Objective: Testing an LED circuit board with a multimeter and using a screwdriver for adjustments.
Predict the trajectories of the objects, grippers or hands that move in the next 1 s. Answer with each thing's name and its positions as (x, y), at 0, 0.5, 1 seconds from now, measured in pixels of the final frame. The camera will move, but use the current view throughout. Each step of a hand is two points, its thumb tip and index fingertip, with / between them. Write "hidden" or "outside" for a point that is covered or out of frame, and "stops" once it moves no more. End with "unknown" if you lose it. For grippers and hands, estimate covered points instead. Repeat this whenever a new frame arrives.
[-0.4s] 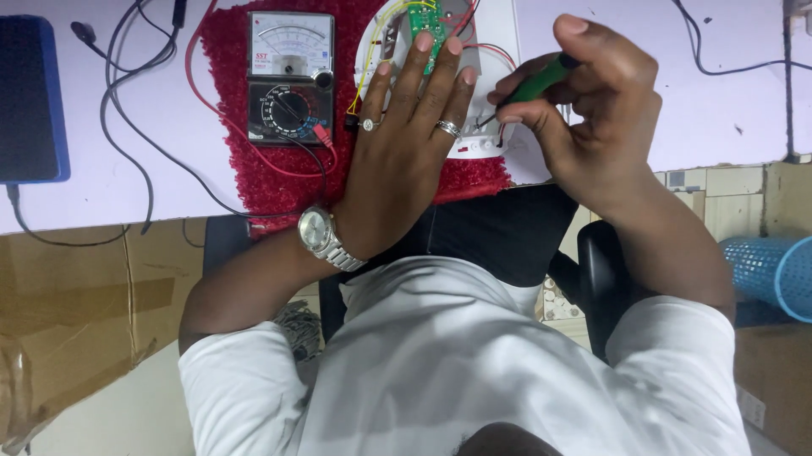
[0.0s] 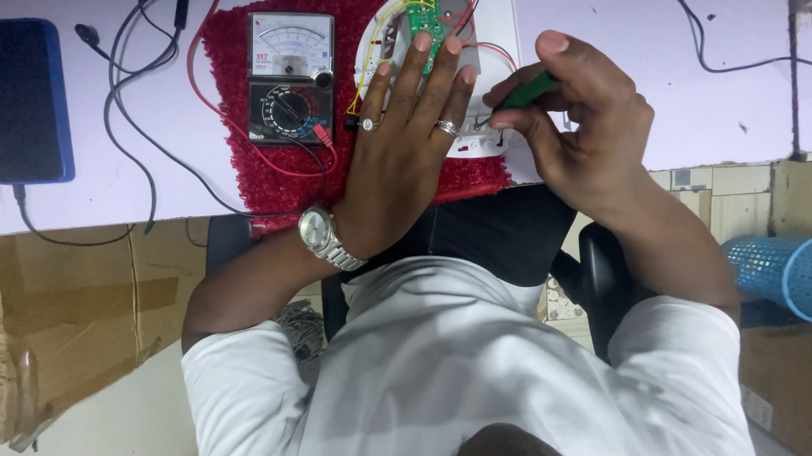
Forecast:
green-handled screwdriver: (521, 94) (518, 93) (627, 24)
left hand: (433, 113)/(472, 69) (435, 115)/(474, 69) (413, 119)/(473, 73)
right hand: (507, 100)/(551, 47) (498, 102)/(550, 40) (613, 45)/(644, 31)

